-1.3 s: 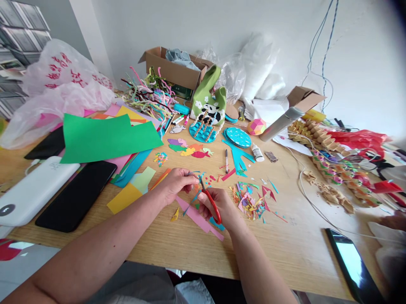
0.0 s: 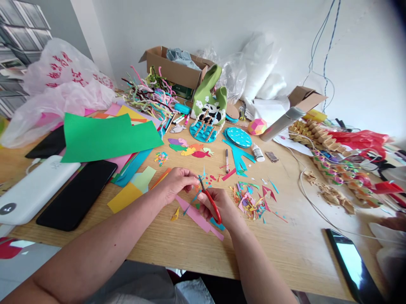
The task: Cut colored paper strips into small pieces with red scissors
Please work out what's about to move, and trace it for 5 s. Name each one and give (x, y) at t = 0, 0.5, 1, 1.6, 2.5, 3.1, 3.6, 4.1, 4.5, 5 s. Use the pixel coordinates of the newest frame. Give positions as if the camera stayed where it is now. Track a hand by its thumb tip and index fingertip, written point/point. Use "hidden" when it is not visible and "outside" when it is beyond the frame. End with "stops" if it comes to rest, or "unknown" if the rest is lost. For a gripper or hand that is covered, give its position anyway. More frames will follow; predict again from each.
red scissors: (211, 200) (210, 200) (210, 201) (210, 200) (228, 190) (225, 190) (221, 194) (222, 195) (208, 200) (210, 198)
small blue paper piece: (201, 177) (201, 178) (199, 180) (199, 182) (210, 180) (207, 183) (204, 185) (201, 182) (199, 172) (201, 176)
left hand: (200, 182)/(198, 183) (200, 180)/(198, 182) (199, 181)/(197, 181) (200, 180)/(198, 179) (202, 180)/(201, 180) (193, 169)/(198, 163) (204, 185)/(206, 185) (203, 180)/(200, 179) (199, 172)/(195, 170) (202, 177)/(198, 176)
right hand: (193, 195)/(201, 206) (193, 197)/(201, 206) (193, 198)/(202, 206) (194, 196)/(204, 206) (212, 181)/(216, 185) (210, 185)/(215, 186) (205, 189)/(211, 190) (206, 186)/(210, 195) (192, 197)/(199, 207) (195, 192)/(202, 202)

